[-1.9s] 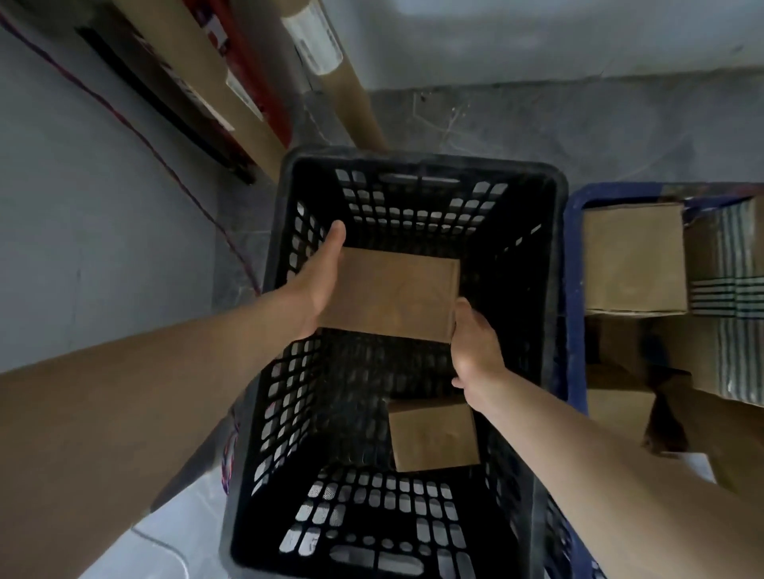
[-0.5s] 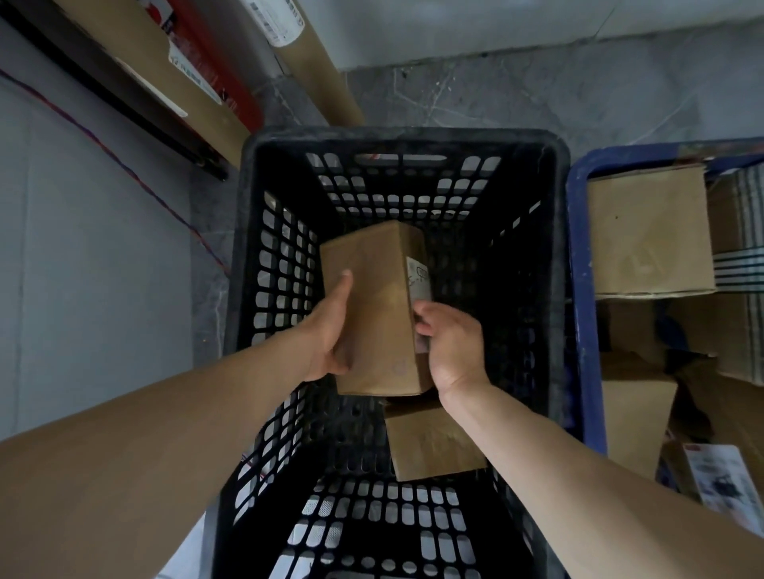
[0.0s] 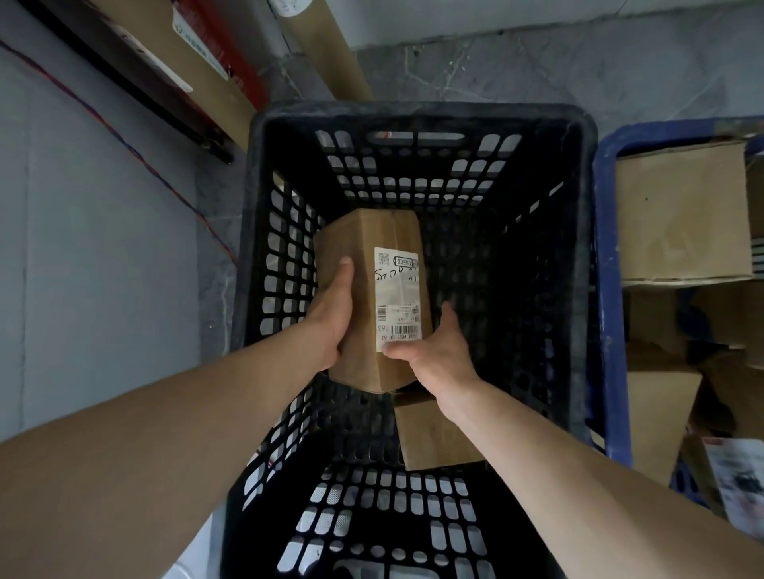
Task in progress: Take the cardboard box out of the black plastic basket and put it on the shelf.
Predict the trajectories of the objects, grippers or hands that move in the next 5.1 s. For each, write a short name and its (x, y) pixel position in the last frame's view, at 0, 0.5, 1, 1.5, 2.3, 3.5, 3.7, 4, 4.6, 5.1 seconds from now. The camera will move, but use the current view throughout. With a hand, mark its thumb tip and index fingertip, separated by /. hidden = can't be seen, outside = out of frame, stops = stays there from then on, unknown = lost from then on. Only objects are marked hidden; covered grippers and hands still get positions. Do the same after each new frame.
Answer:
long cardboard box: (372, 298) (400, 310) (403, 318) (401, 323) (404, 341) (413, 304) hidden hidden hidden hidden
left hand: (350, 247)/(355, 283) (358, 263)/(391, 298) (328, 282)/(344, 312) (334, 226)/(332, 237) (352, 251)/(347, 264) (196, 82)/(371, 192) unknown
right hand: (376, 351)/(436, 303) (437, 314)/(406, 327) (430, 295)/(481, 253) (452, 343)/(499, 326) (437, 347)/(451, 345) (498, 162)/(425, 226) unknown

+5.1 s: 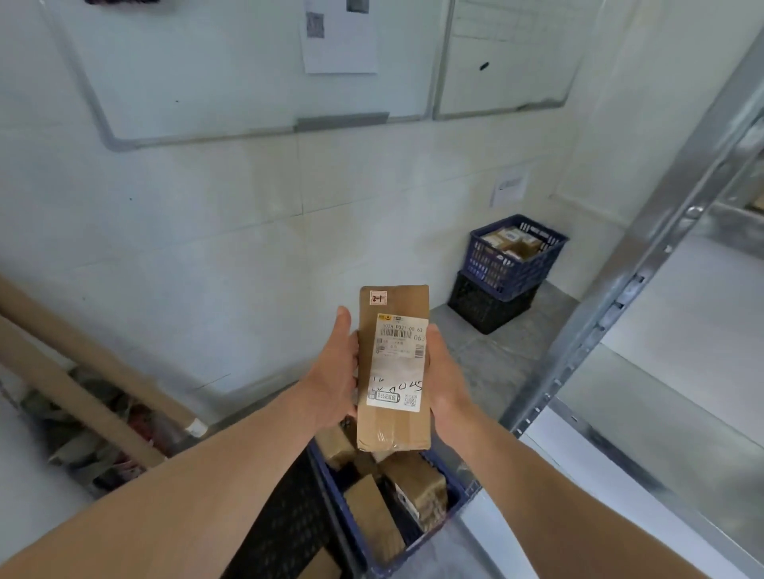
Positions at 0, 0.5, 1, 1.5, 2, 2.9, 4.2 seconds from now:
long cardboard box: (394, 368) (486, 374) (556, 409) (636, 458) (714, 444) (679, 377) (670, 369)
left hand: (345, 306)/(389, 331) (454, 296)/(500, 328) (540, 317)/(588, 365) (636, 361)/(691, 425) (749, 345)/(761, 393) (669, 288)/(706, 343) (672, 275)/(653, 315)
right hand: (425, 328)/(399, 336) (553, 341)/(509, 349) (661, 388)/(595, 387) outside/(695, 447) outside outside/(732, 375) outside/(735, 356)

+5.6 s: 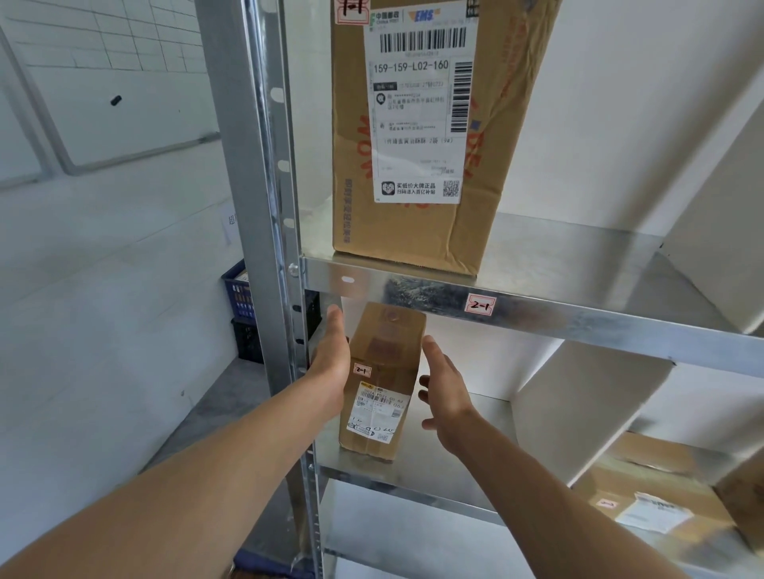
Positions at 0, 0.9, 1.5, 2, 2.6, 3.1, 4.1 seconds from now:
left hand: (332, 298)/(348, 334) (337, 363)/(341, 383) (295, 402)/(317, 418) (131, 436)/(186, 442) outside outside outside
right hand: (433, 339)/(422, 350) (450, 385)/(437, 391) (418, 421)/(409, 423) (257, 449)/(281, 443) outside/(27, 520) outside outside

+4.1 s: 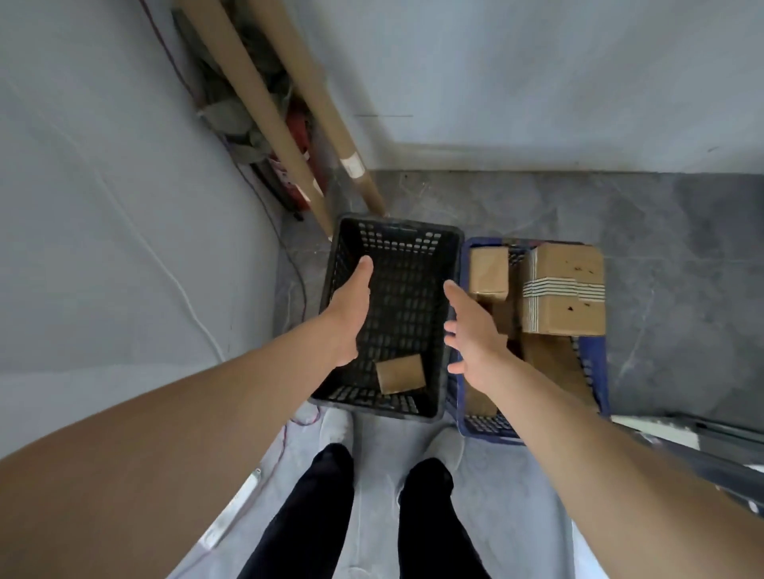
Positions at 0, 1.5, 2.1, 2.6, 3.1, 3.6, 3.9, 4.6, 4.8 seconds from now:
small cardboard box: (400, 374) (392, 358) (393, 336) (399, 336) (397, 325) (438, 284) (505, 261) hidden hidden
left hand: (372, 260)/(376, 290) (372, 325)/(373, 346) (367, 317)/(371, 329) (370, 326)/(377, 326) (368, 300)/(385, 308) (399, 223)/(438, 248) (453, 166)/(509, 216) unknown
right hand: (445, 285)/(452, 298) (409, 333)/(413, 348) (418, 314)/(422, 326) (410, 337)/(428, 312) (408, 330)/(412, 332) (459, 271)/(447, 270) (567, 214)/(504, 245) unknown

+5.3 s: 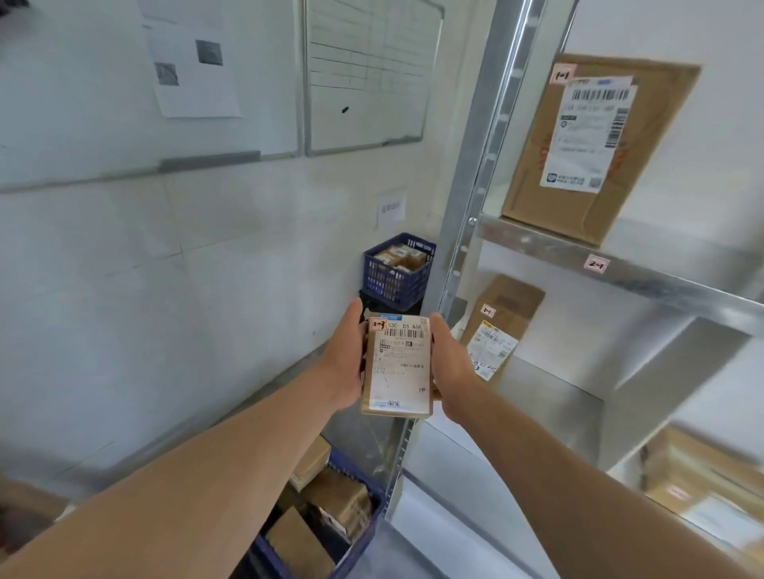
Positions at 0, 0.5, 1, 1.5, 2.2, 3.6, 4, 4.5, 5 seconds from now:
small cardboard box: (398, 364) (458, 386) (526, 427) (676, 513) outside hidden hidden hidden hidden
left hand: (358, 296)/(406, 325) (425, 306)/(477, 349) (496, 333)/(547, 384) (646, 393)/(701, 464) outside unknown
right hand: (438, 320)/(408, 341) (513, 342)/(473, 356) (594, 390)/(545, 401) outside/(702, 486) outside unknown

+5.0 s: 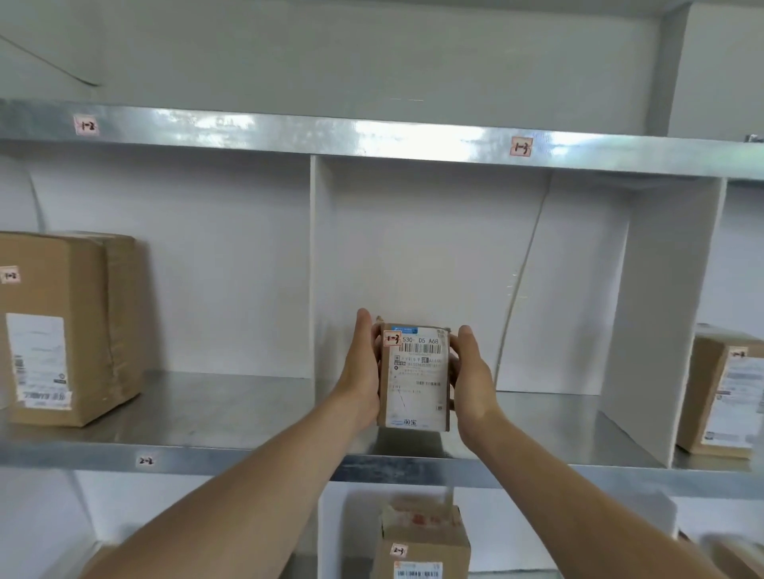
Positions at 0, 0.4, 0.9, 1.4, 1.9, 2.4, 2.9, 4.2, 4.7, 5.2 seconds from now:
left hand: (361, 309)/(409, 329) (361, 317)/(407, 336) (361, 323)/(414, 337) (360, 343)/(407, 358) (364, 344)/(409, 359) (367, 351)/(409, 361) (360, 360)/(366, 365) (206, 495)/(264, 476) (76, 564)/(160, 526) outside
right hand: (465, 336)/(430, 351) (457, 343)/(424, 350) (452, 334)/(423, 344) (448, 349)/(413, 358) (451, 349)/(414, 359) (461, 355)/(441, 362) (479, 369)/(468, 365) (398, 501)/(394, 480) (327, 530)/(324, 501) outside

